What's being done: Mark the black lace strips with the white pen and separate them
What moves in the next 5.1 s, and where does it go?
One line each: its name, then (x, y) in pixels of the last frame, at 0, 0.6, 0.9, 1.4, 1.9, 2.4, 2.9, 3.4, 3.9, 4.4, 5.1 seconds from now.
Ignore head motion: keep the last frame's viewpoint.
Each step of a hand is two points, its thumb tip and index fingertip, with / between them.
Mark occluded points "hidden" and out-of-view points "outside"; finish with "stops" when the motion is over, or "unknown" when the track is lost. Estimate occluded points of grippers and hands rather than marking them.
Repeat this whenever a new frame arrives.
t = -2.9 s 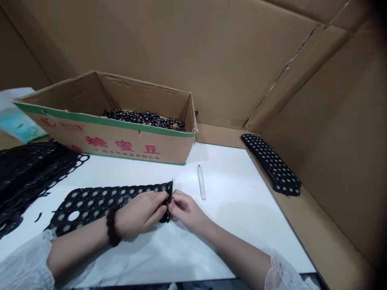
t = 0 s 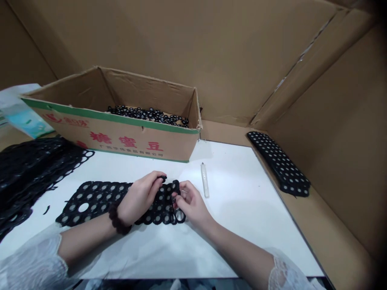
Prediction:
black lace strip with round holes: (117, 200) (118, 201) (118, 200) (110, 195) (119, 199) (118, 197) (133, 202) (132, 202) (121, 198) (122, 199) (124, 199)
left hand: (163, 182)/(167, 179) (171, 193)/(177, 191) (171, 197)/(177, 193) (152, 170)/(157, 169) (169, 203)/(176, 199) (162, 180)/(166, 180) (152, 167)/(154, 176) (151, 170)/(152, 175) (170, 193)/(171, 190) (169, 188)/(164, 196) (166, 191)/(169, 195)
right hand: (175, 197)/(179, 191) (176, 201)/(176, 197) (177, 193)/(179, 200) (180, 193)/(183, 203) (173, 197)/(180, 205) (174, 196)/(180, 207) (182, 185)/(181, 193) (183, 183)/(181, 189) (176, 194)/(174, 196) (177, 199)/(178, 200) (173, 199)/(183, 198)

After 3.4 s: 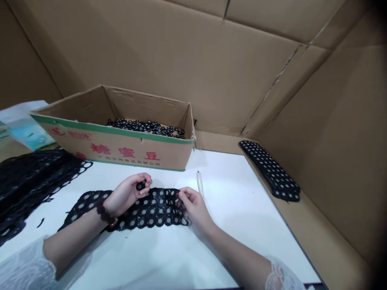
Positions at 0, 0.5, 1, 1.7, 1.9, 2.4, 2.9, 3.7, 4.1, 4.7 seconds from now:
black lace strip with round holes: (129, 211) (119, 208) (120, 208) (122, 208) (121, 209) (122, 208) (121, 207) (129, 213) (126, 210) (136, 213)
small wad of black lace scraps: (141, 185) hidden hidden hidden hidden hidden hidden hidden (120, 98) hidden
left hand: (148, 179)/(149, 184) (166, 201)/(168, 199) (165, 196)/(161, 204) (163, 199)/(166, 203) (162, 197)/(161, 208) (169, 203)/(165, 215) (160, 198)/(164, 200) (142, 177)/(147, 181) (91, 56)/(99, 59) (169, 185)/(171, 184)
right hand: (179, 191)/(178, 197) (172, 201)/(171, 204) (173, 207)/(175, 208) (170, 207)/(179, 206) (171, 205)/(177, 205) (173, 211)/(176, 203) (176, 204)/(180, 199) (177, 204)/(182, 201) (177, 194)/(179, 199) (181, 192)/(180, 192)

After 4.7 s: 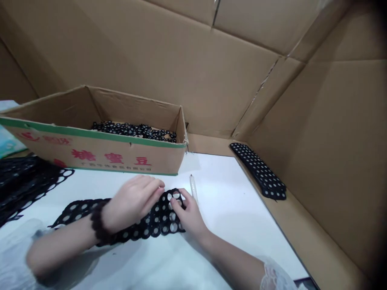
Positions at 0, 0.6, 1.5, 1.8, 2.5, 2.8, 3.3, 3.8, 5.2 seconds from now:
black lace strip with round holes: (124, 226) (119, 214) (118, 213) (118, 210) (120, 209) (120, 210) (119, 211) (118, 214) (117, 215)
left hand: (160, 192)/(163, 190) (167, 205)/(161, 207) (167, 216)/(170, 202) (160, 207)/(173, 187) (169, 223)/(167, 218) (167, 225)/(169, 215) (163, 223)/(165, 218) (163, 221)/(164, 213) (162, 221)/(161, 225)
right hand: (173, 198)/(173, 198) (167, 202)/(167, 210) (171, 198)/(172, 207) (176, 194)/(174, 203) (175, 193)/(173, 204) (175, 195)/(172, 205) (169, 199)/(171, 207) (168, 212)/(169, 202) (167, 216)/(163, 212)

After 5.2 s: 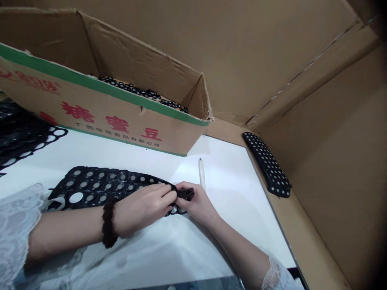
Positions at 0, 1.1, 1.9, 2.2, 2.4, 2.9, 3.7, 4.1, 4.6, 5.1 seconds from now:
left hand: (170, 202)/(167, 205) (171, 213)/(172, 204) (171, 208)/(169, 210) (170, 206)/(171, 209) (168, 205)/(174, 207) (167, 207)/(174, 204) (167, 203)/(169, 207) (169, 200)/(168, 204) (171, 195)/(177, 194) (170, 186)/(175, 186)
right hand: (176, 199)/(171, 193) (175, 195)/(178, 185) (177, 211)/(174, 185) (177, 212)/(172, 185) (179, 212)/(172, 185) (178, 212)/(172, 184) (177, 211)/(180, 190) (175, 203)/(180, 188) (179, 203)/(179, 191) (179, 204)/(180, 192)

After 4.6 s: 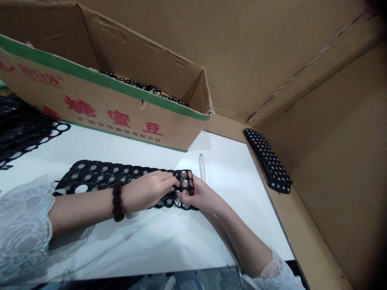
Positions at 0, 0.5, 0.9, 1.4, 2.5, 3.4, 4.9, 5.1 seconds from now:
black lace strip with round holes: (125, 181) (126, 181) (127, 185) (128, 185) (128, 186) (134, 192) (140, 195) (140, 195)
left hand: (173, 188)/(178, 188) (172, 180)/(177, 180) (170, 171)/(178, 169) (171, 176)/(182, 173) (135, 63)/(137, 23) (173, 184)/(164, 177) (175, 190)/(171, 183) (174, 188)/(174, 183)
right hand: (180, 195)/(181, 184) (181, 197)/(181, 185) (181, 181)/(180, 177) (181, 180)/(181, 176) (181, 178)/(181, 178) (179, 184)/(175, 175) (180, 186)/(174, 180) (180, 185)/(175, 179)

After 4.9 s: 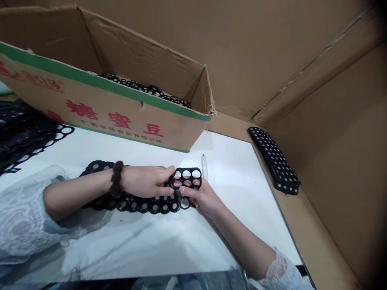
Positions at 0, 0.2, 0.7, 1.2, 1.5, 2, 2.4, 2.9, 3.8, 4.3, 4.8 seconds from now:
black lace strip with round holes: (139, 197) (139, 197) (139, 195) (136, 195) (136, 197) (137, 197) (135, 189) stops
left hand: (174, 192)/(171, 184) (173, 190)/(174, 184) (170, 181)/(170, 183) (176, 189)/(170, 184) (174, 188)/(170, 183) (166, 185)/(174, 179) (168, 186)/(174, 179) (169, 186)/(184, 184) (172, 187)/(178, 187) (170, 187)/(175, 189) (172, 188)/(177, 185)
right hand: (180, 188)/(174, 181) (180, 187)/(175, 180) (181, 188)/(178, 179) (178, 189)/(178, 179) (181, 191)/(180, 181) (186, 187)/(181, 179) (180, 184)/(179, 181) (183, 183)/(182, 183) (182, 179)/(185, 187) (185, 184)/(182, 185) (182, 179)/(185, 190)

